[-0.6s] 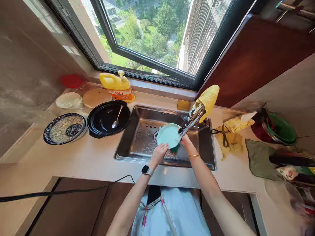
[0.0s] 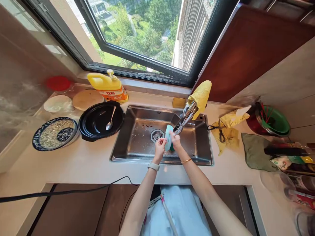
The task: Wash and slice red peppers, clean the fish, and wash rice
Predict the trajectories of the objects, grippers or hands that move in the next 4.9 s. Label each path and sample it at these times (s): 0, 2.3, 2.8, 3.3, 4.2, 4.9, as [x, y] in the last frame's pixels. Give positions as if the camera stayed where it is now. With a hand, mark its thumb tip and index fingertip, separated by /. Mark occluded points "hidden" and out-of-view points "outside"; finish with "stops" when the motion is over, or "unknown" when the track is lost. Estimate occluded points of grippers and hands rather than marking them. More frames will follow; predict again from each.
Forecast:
pale green plate: [169, 137] [164, 135] [156, 132] [163, 145] [236, 158] [281, 161]
chrome faucet lever: [191, 123] [191, 123] [189, 120] [188, 117] stops
left hand: [167, 138]/[165, 140] [161, 143]/[160, 138] [149, 139]/[148, 132] [151, 146]/[154, 144] [209, 156]/[205, 145] [223, 172]/[219, 162]

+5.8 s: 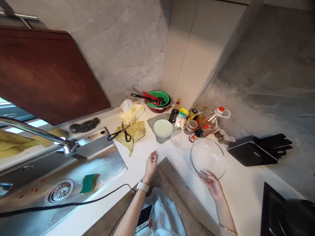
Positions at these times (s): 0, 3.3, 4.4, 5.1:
clear glass bowl: [208, 159] hidden [132, 124] [132, 124]
red-brown wooden cutting board: [49, 75] [94, 101] [74, 226] [68, 212]
chrome faucet lever: [79, 142] hidden [57, 158] [65, 157]
left hand: [157, 155]/[158, 152] [89, 139]/[95, 139] [69, 172]/[67, 165] [40, 182]/[50, 174]
right hand: [207, 175]/[208, 171] [29, 45]/[29, 47] [104, 232]/[120, 207] outside/[100, 211]

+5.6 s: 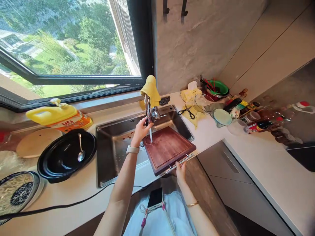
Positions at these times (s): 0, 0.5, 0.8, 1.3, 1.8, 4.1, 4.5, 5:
red-brown wooden cutting board: [167, 148] [169, 149] [169, 150] [169, 149] [169, 150] [171, 148] [170, 147] [177, 150]
chrome pull-out faucet head: [149, 121] [151, 128] [154, 127] [157, 130] [167, 136] [154, 120] stops
left hand: [152, 124]/[151, 120] [155, 133]/[153, 130] [159, 129]/[157, 127] [161, 132]/[159, 131] [171, 140]/[169, 139] unknown
right hand: [177, 161]/[184, 156] [176, 161]/[183, 155] [175, 161]/[182, 155] [176, 161]/[183, 156] [176, 161]/[182, 155] [176, 161]/[178, 156] [177, 161]/[178, 158] [186, 152]/[191, 144]

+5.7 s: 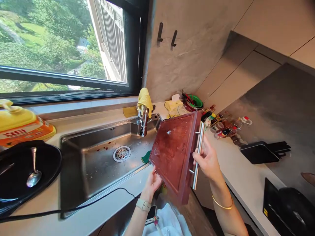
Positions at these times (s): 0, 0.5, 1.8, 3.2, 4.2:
red-brown wooden cutting board: [175, 152] [229, 172] [263, 166] hidden hidden
left hand: [159, 164]/[160, 165] [190, 169]/[189, 167] [226, 173]/[225, 176] outside outside
right hand: [193, 152]/[199, 129] [286, 199]/[289, 182] unknown

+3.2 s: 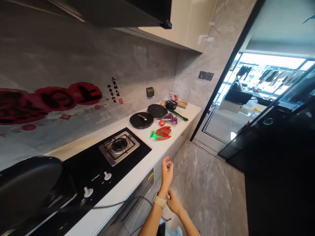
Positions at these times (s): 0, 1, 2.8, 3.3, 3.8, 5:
green mesh bag of red peppers: [161, 134] [164, 127] [164, 122] [163, 119] [158, 114] [148, 103]
left hand: [170, 163]/[168, 158] [159, 141]/[155, 143] unknown
right hand: [166, 194]/[162, 191] [169, 130]/[166, 125] [166, 127]/[162, 126] unknown

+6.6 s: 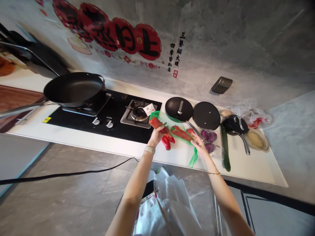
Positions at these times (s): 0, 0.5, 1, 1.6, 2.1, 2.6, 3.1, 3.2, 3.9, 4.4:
green mesh bag of red peppers: [170, 128] [173, 125] [162, 117] [134, 100] [143, 143] [141, 148] [140, 150] stops
long red pepper: [171, 138] [171, 138] [171, 138] [171, 138] [159, 132] [172, 136] [173, 154] [171, 153] [166, 162] [166, 160]
left hand: [165, 126]/[165, 125] [174, 122]/[172, 122] unknown
right hand: [191, 141]/[190, 134] [186, 142]/[184, 139] [185, 145]/[185, 138] [174, 140]/[172, 140] [163, 131]/[165, 133] [179, 138]/[181, 137] [180, 156]/[180, 154] [181, 153]/[177, 153] [179, 157]/[175, 154] [185, 151]/[179, 151]

